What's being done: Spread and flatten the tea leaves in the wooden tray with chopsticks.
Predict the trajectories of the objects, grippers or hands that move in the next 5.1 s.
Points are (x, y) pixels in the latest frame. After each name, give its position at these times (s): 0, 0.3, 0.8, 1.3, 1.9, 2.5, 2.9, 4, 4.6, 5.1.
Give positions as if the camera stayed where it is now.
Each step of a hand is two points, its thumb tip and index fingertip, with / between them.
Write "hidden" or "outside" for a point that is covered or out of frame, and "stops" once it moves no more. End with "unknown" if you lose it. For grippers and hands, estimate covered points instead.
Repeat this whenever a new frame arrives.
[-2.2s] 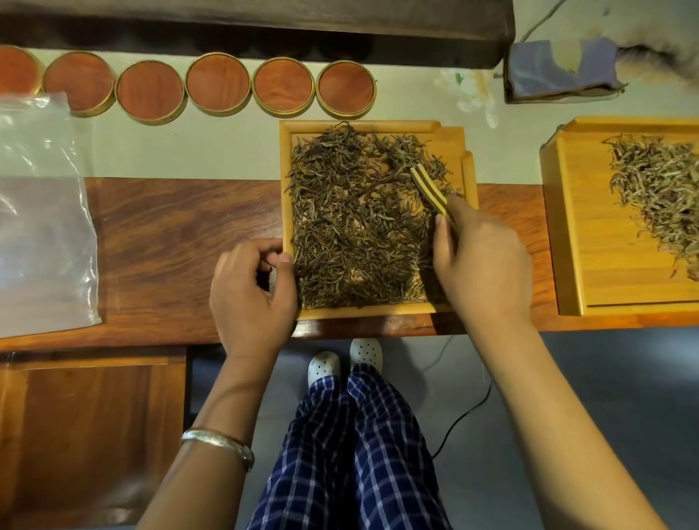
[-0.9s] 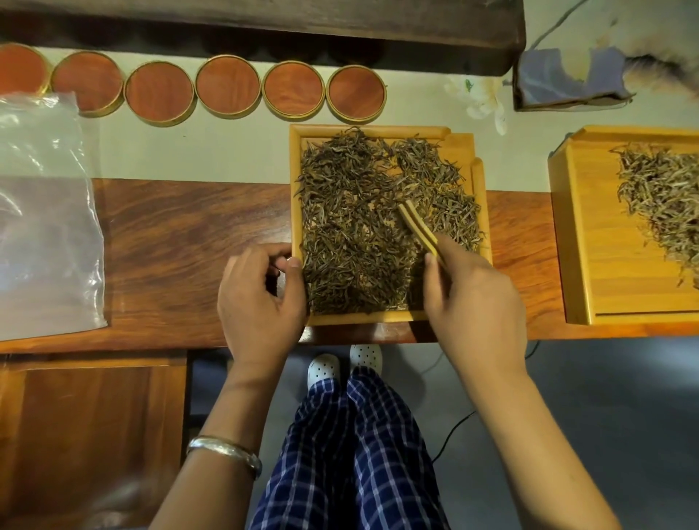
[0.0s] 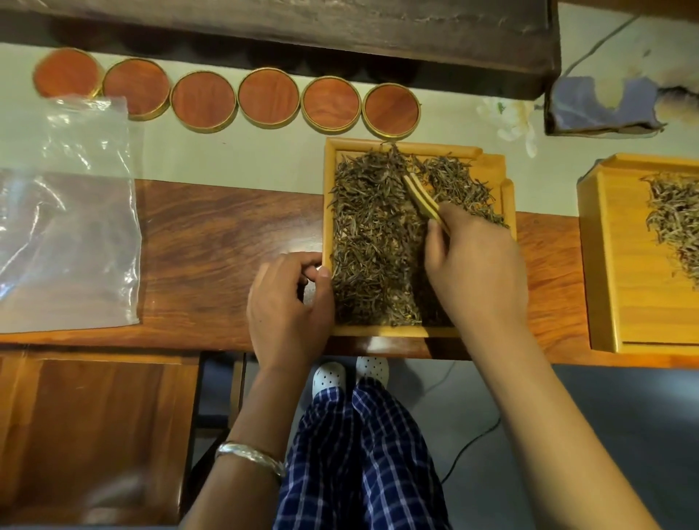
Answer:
bamboo tea tongs (chopsticks): (431, 209) (396, 191) (430, 199) (413, 189) (383, 213) (395, 243) (397, 246) (447, 279) (387, 298) (416, 273)
right hand: (438, 216)/(438, 218) (403, 201)/(404, 197) (436, 210)/(438, 213) (421, 202)/(422, 204) (389, 222)/(390, 210) (402, 258)/(399, 249) (403, 265)/(400, 248) (453, 301)/(450, 274) (392, 315)/(392, 284) (420, 294)/(425, 260)

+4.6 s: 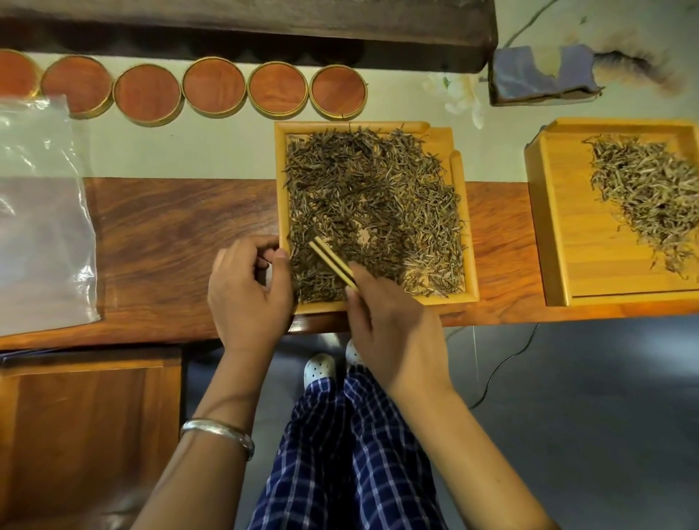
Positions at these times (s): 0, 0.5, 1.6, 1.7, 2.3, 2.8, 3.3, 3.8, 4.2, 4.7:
bamboo tea tongs (chopsticks): (344, 272) (371, 245) (439, 162) (448, 162) (442, 214) (444, 255) (462, 240) (460, 142) (406, 62) (419, 22)
right hand: (349, 288)/(348, 259) (375, 265)/(379, 233) (443, 171)/(443, 170) (454, 173)/(451, 171) (446, 229)/(445, 211) (448, 275)/(447, 250) (462, 259)/(463, 237) (463, 163)/(481, 150) (444, 48)/(438, 21) (434, 24)/(405, 17)

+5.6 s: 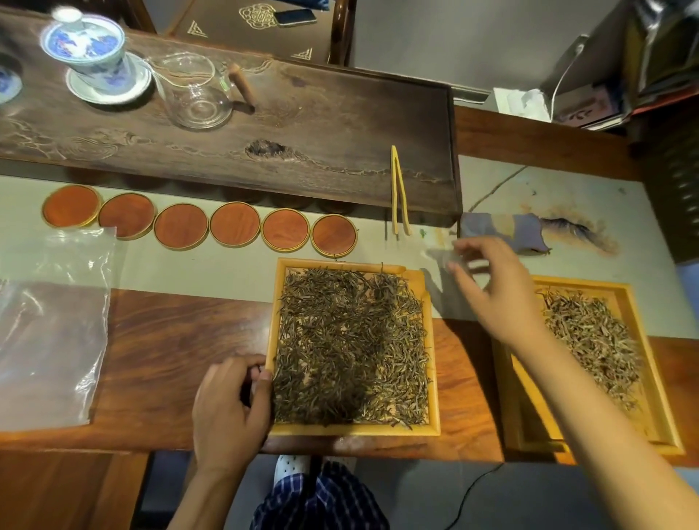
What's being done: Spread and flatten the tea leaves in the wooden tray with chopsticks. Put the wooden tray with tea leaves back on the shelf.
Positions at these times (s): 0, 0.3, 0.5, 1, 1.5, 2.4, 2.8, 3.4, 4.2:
square wooden tray of dark tea leaves: (353, 344) (353, 344) (351, 346) (323, 338) (131, 371) hidden hidden hidden hidden
left hand: (265, 369)/(261, 382) (263, 370)/(256, 386) (261, 367)/(265, 376) (230, 354)/(238, 323) outside unknown
right hand: (449, 265)/(453, 244) (445, 337)/(448, 325) (437, 342)/(428, 341) (413, 353)/(403, 345) (274, 322)/(267, 314) unknown

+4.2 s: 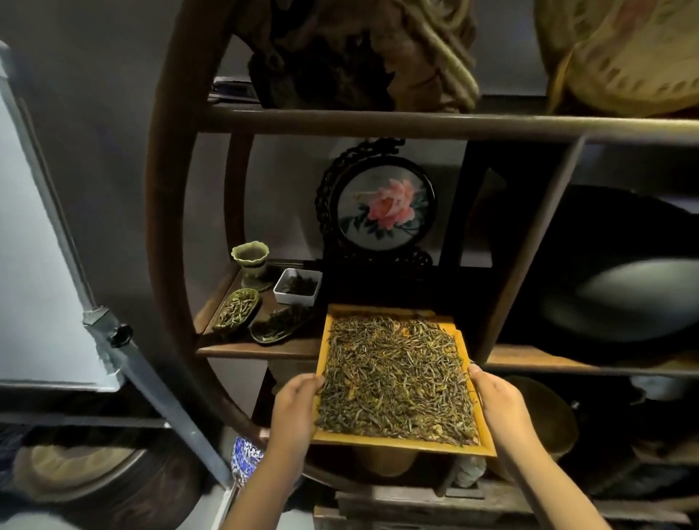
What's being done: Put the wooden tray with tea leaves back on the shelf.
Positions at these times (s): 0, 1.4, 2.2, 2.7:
square wooden tray of dark tea leaves: (398, 377) (398, 348) (394, 332) (391, 314)
left hand: (320, 378)/(329, 382) (334, 375)/(331, 370) (341, 382)/(331, 368) (342, 358)/(330, 358)
right hand: (476, 364)/(454, 380) (449, 414)/(456, 378) (437, 390)/(455, 362) (430, 367)/(450, 351)

